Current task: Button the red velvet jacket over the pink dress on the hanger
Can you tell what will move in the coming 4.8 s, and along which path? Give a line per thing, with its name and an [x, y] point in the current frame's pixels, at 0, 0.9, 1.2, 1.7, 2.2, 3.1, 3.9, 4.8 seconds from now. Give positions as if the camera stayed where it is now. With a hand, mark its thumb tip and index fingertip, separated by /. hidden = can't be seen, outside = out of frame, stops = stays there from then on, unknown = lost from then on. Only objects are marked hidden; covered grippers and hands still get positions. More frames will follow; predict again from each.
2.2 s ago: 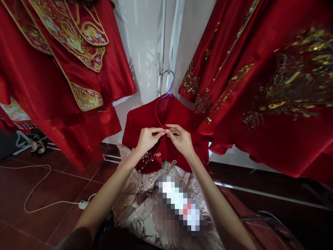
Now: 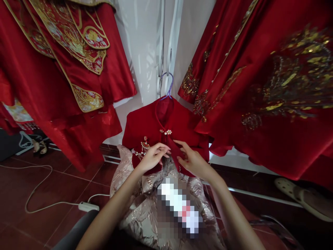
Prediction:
left hand: [166, 149]/[168, 149] [146, 145]/[145, 140] [148, 146]/[146, 140] [148, 145]/[148, 140] [147, 144]/[148, 141] [155, 164]/[151, 163] [160, 166]/[162, 160] [158, 165]/[158, 161]
right hand: [178, 157]/[175, 142] [151, 145]/[148, 138] [151, 142]/[149, 140] [152, 142]/[149, 138] [153, 141]/[149, 138] [169, 164]/[166, 155] [167, 159]/[169, 160] [162, 161]/[164, 162]

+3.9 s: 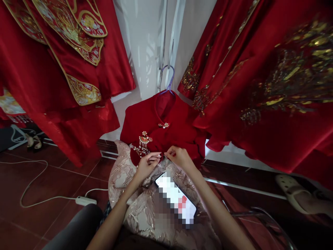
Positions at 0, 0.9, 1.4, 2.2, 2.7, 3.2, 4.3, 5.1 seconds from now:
left hand: [159, 161]/[161, 155] [156, 159]/[156, 155] [156, 158]/[155, 154] [154, 159]/[155, 156] [151, 160]/[154, 157] [154, 162]/[156, 157] [147, 146]/[147, 144] [145, 137]/[145, 139]
right hand: [166, 153]/[167, 154] [160, 156]/[162, 157] [159, 155]/[159, 155] [159, 156]/[160, 155] [165, 153]/[164, 153] [159, 157]/[158, 154] [163, 160]/[164, 154] [168, 160]/[167, 154]

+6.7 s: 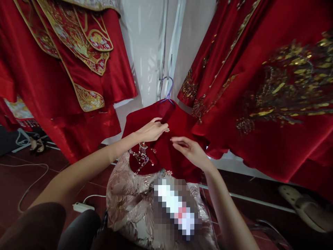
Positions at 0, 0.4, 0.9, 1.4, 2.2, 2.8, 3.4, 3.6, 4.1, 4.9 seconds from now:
red velvet jacket: [164, 139] [164, 133] [162, 124] [132, 152] [130, 154] [130, 154] [128, 154] stops
pink brocade dress: [151, 203] [151, 203] [154, 182] [154, 181] [155, 186] [156, 184] [156, 183] [156, 183] [156, 185] [157, 182]
left hand: [165, 131]/[165, 133] [141, 122]/[145, 109] [127, 112]/[130, 107] [125, 136]/[125, 129] [130, 136]/[129, 139] [160, 145]/[161, 146] [156, 146]/[156, 147] [159, 146]/[158, 148] [176, 138]/[179, 140] [131, 125]/[131, 125]
right hand: [175, 145]/[173, 141] [158, 121]/[173, 118] [183, 125]/[193, 121] [202, 118]/[199, 122] [202, 144]/[201, 145] [210, 128]/[208, 127] [216, 130]/[216, 127] [215, 123]/[214, 121] [195, 113]/[194, 113] [200, 110]/[199, 111]

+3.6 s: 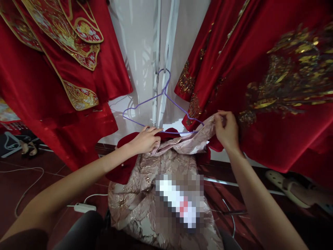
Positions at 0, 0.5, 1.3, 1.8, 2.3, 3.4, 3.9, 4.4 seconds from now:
red velvet jacket: [129, 154] [128, 157] [128, 157] [128, 157] [123, 151] [152, 125] [148, 124] [159, 118]
purple hanger: [163, 96] [163, 96] [171, 95] [170, 94] [171, 93] hidden [163, 93] [164, 92]
left hand: [159, 143]/[159, 145] [177, 134]/[180, 136] [128, 123]/[129, 123] [141, 132]/[132, 116] [118, 131]/[116, 135] [155, 111]/[150, 110] [150, 111]/[145, 112] [148, 111]/[146, 109]
right hand: [217, 117]/[214, 115] [196, 107]/[194, 107] [201, 103]/[200, 105] [198, 108]/[197, 109] [198, 107]/[198, 109] unknown

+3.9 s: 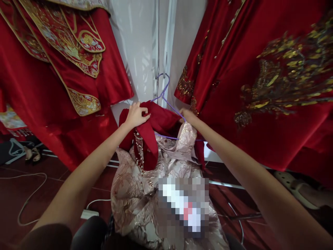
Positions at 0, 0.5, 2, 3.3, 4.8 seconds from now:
red velvet jacket: [149, 128] [161, 122] [161, 136] [162, 136] [165, 137]
left hand: [150, 115]/[146, 116] [148, 115]/[147, 113] [158, 133]/[156, 129] [161, 134]/[158, 137] [166, 150]/[168, 149]
right hand: [183, 113]/[182, 109] [220, 113]/[216, 107] [164, 138]/[163, 132] [167, 135]/[162, 126] [185, 152]/[178, 145]

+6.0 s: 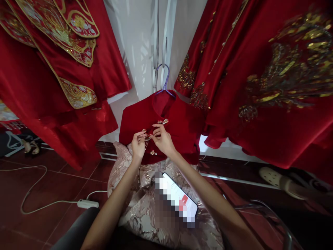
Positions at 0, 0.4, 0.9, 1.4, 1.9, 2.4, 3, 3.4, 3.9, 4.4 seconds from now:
left hand: [144, 137]/[145, 133] [146, 138]/[145, 134] [146, 138]/[147, 134] [145, 143]/[144, 139] [155, 156]/[158, 154] [153, 161]/[153, 156] [153, 164]/[152, 158] [153, 162]/[152, 157] [152, 161]/[153, 158] [151, 165]/[151, 157]
right hand: [152, 137]/[152, 127] [151, 137]/[152, 127] [152, 135]/[151, 126] [157, 142]/[152, 138] [171, 153]/[169, 147] [165, 154]/[165, 152] [157, 156]/[157, 153] [157, 158]/[156, 154] [158, 158]/[154, 157] [164, 156]/[162, 154]

